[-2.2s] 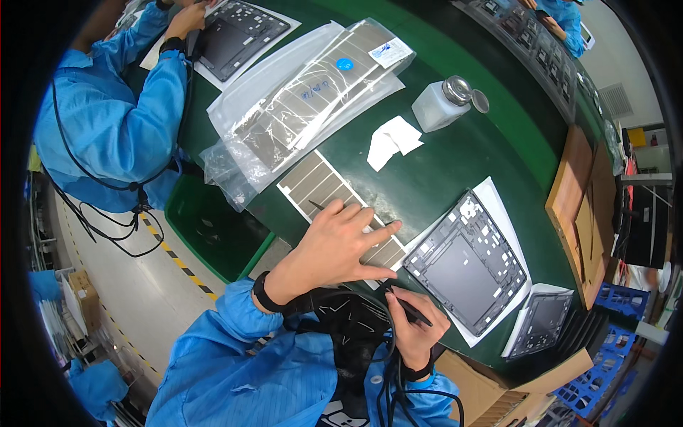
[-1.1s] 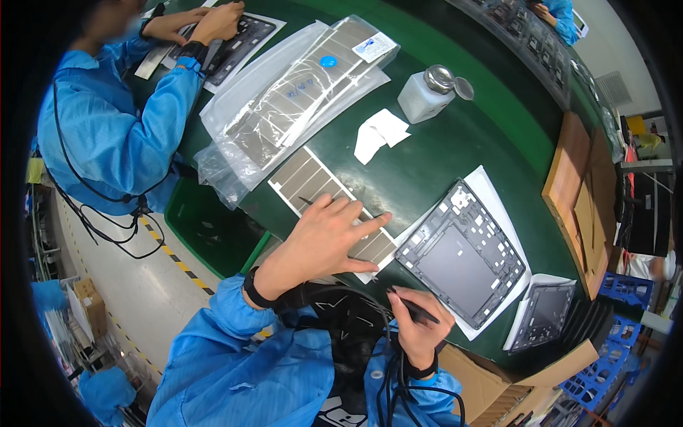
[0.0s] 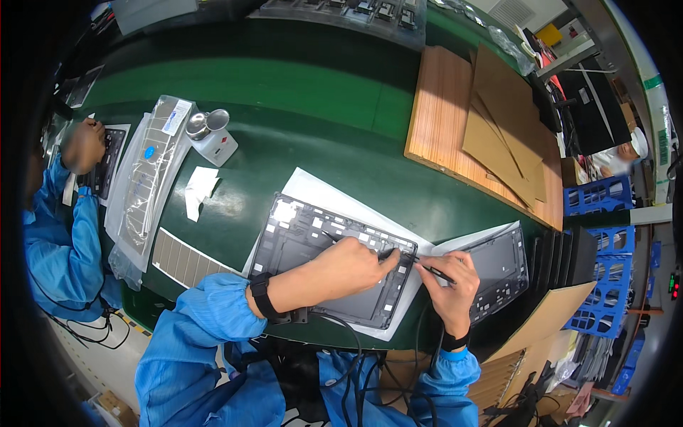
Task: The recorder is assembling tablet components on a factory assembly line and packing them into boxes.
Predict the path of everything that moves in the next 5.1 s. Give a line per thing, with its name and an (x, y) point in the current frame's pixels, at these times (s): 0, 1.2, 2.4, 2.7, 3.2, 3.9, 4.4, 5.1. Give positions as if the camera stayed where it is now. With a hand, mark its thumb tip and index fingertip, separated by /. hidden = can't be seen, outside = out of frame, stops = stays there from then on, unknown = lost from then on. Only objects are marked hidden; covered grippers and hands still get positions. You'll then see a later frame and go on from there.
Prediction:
gray tablet frame with white liner: (333, 259) (333, 259) (333, 259) (334, 255) (371, 115) (283, 48) stops
black tweezers: (435, 272) (434, 272) (430, 321) (413, 289) (425, 297) (445, 311) (458, 310) (469, 322)
thin black pointed tool: (357, 246) (357, 247) (231, 273) (210, 277) hidden hidden hidden hidden
small crumpled white wipe: hidden hidden hidden hidden hidden (264, 283) (422, 235) hidden
left hand: (370, 274)/(395, 249) (372, 277)/(395, 250) (259, 261)/(241, 225) (261, 266)/(252, 235) (270, 278)/(263, 244) (282, 280)/(279, 256) (433, 245)/(418, 235) (434, 253)/(446, 243)
right hand: (420, 265)/(427, 261) (419, 266)/(425, 261) (422, 321)/(429, 306) (391, 287)/(405, 281) (429, 122)/(425, 125) (440, 296)/(438, 299) (454, 300)/(450, 309) (469, 309)/(467, 308)

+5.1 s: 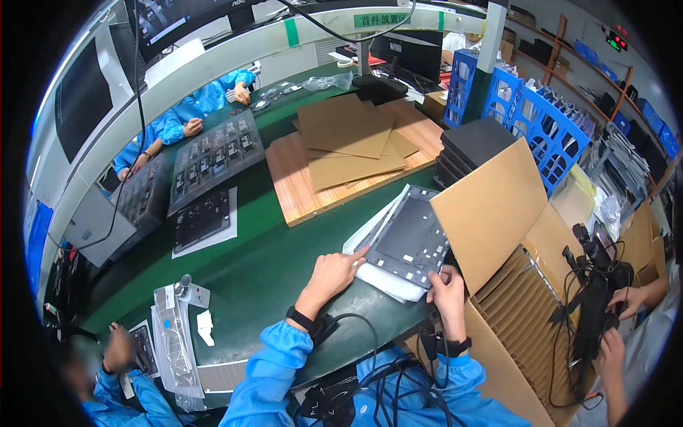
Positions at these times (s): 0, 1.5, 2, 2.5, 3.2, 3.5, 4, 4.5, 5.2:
gray tablet frame with white liner: (411, 237) (291, 313) (302, 324) stops
black tweezers: (444, 279) (364, 269) (355, 265) (339, 272) (316, 282) (306, 286) hidden hidden hidden
small crumpled white wipe: hidden (278, 400) (249, 377) (274, 362) (286, 332) (287, 320) (288, 304) (290, 305) (287, 323)
left hand: (363, 262)/(368, 248) (279, 394)/(264, 372) (261, 370)/(221, 351) (251, 361)/(244, 334) (255, 348)/(269, 316) (293, 343)/(281, 320) unknown
right hand: (430, 271)/(433, 272) (350, 286)/(348, 267) (352, 267)/(344, 249) (280, 373)/(267, 355) (284, 329)/(277, 323) (295, 304)/(271, 287) (299, 308)/(291, 305) (308, 307)/(291, 306) (302, 334)/(289, 330)

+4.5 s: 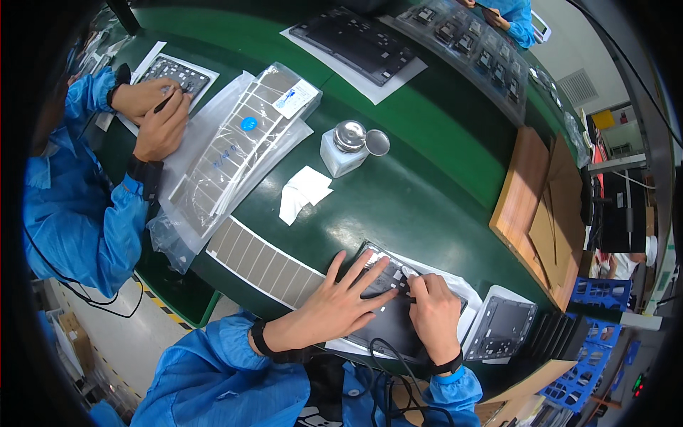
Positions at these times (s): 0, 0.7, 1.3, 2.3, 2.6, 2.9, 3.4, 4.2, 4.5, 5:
black tweezers: hidden hidden (377, 343) (353, 324) (447, 352) (485, 327) (478, 318) stops
thin black pointed tool: hidden hidden hidden (254, 263) (252, 267) (322, 274) (419, 275) stops
small crumpled white wipe: (410, 276) (413, 316) hidden hidden hidden hidden hidden hidden hidden hidden
right hand: (419, 298)/(413, 284) (408, 336)/(412, 331) (398, 335)/(380, 336) (338, 322)/(340, 315) (430, 337)/(435, 336) (480, 324)/(484, 322) (471, 317)/(475, 313) stops

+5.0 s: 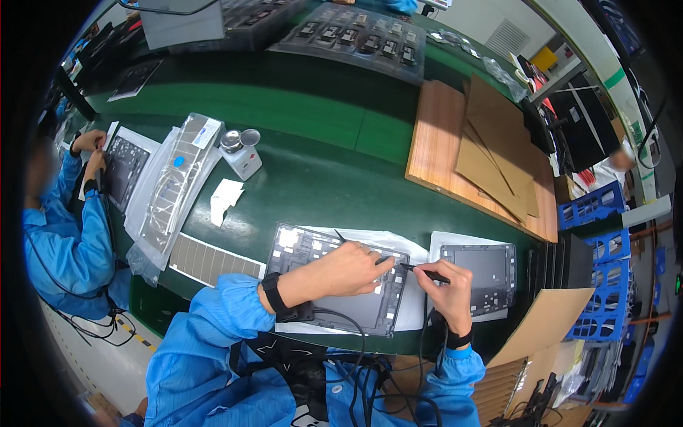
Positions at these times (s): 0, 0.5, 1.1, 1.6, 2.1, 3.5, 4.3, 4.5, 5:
gray tablet frame with white liner: (336, 280) (336, 280) (336, 280) (336, 280) (336, 280) (391, 163) (308, 89) stops
gray tablet frame with white liner: (479, 279) (479, 279) (479, 279) (479, 279) (479, 279) (479, 279) (479, 279) (479, 279) (458, 271)
black tweezers: (429, 273) (428, 273) (427, 273) (427, 274) (447, 276) hidden hidden hidden hidden
small crumpled white wipe: hidden hidden hidden hidden hidden (288, 313) (286, 309) (365, 276) hidden
left hand: (372, 283)/(387, 258) (374, 284)/(390, 258) (372, 283)/(388, 258) (371, 283)/(389, 258) (372, 287)/(399, 261) (298, 310)/(301, 286) (304, 301)/(307, 290) (385, 276)/(382, 263) (422, 249)/(406, 232)
right hand: (417, 272)/(422, 268) (417, 272)/(421, 268) (416, 272)/(420, 268) (415, 272)/(420, 268) (437, 276)/(442, 271) (444, 190)/(443, 185) (423, 319)/(420, 315) (457, 323)/(461, 319) (452, 295)/(450, 299)

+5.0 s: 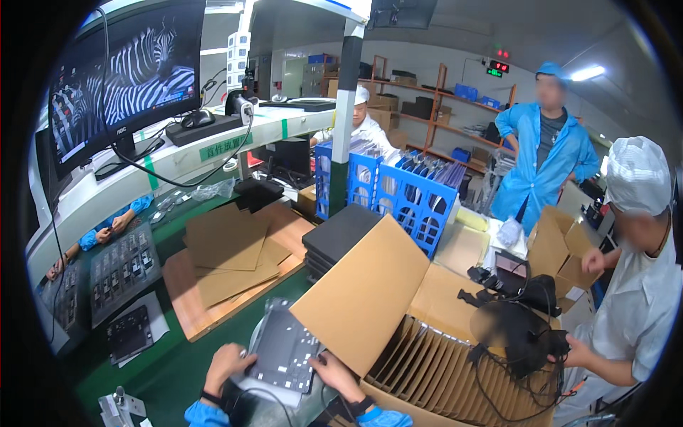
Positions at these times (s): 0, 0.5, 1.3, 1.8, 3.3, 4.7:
gray tablet frame with white liner: (284, 347) (217, 403) outside outside (228, 410) (219, 420)
black tweezers: hidden hidden (222, 393) (257, 414) (267, 376) (322, 401)
small crumpled white wipe: hidden hidden hidden hidden outside (309, 404)
left hand: (257, 359)/(242, 361) (202, 417)/(209, 413) outside outside outside outside
right hand: (307, 359)/(319, 359) (244, 398)/(253, 396) (210, 403)/(219, 411) outside/(248, 424) (258, 384)/(255, 369) (306, 401)/(308, 397)

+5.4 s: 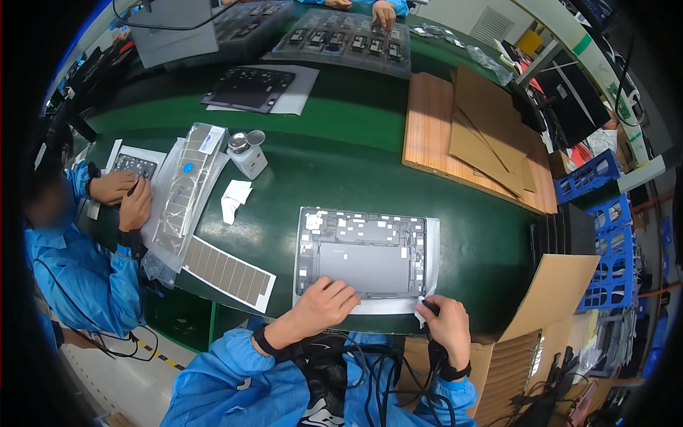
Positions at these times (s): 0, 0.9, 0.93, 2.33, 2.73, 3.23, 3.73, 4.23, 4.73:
black tweezers: (431, 307) hidden hidden (358, 328) (334, 342) (317, 294) (297, 290) (306, 279) (461, 259)
small crumpled white wipe: (420, 315) (364, 229) (363, 229) (333, 301) hidden hidden hidden hidden hidden
left hand: (346, 306)/(351, 299) (340, 295)/(350, 270) (341, 295)/(350, 270) (322, 333)/(317, 268) (262, 324)/(262, 296) (274, 293)/(273, 265) (282, 293)/(281, 263) (281, 294)/(282, 267) (274, 297)/(272, 269)
right hand: (421, 306)/(429, 304) (376, 240)/(369, 231) (374, 239)/(367, 229) (349, 316)/(337, 305) (339, 358)/(331, 325) (299, 292)/(305, 285) (289, 294)/(289, 282) (294, 283)/(296, 275) (448, 261)/(452, 254)

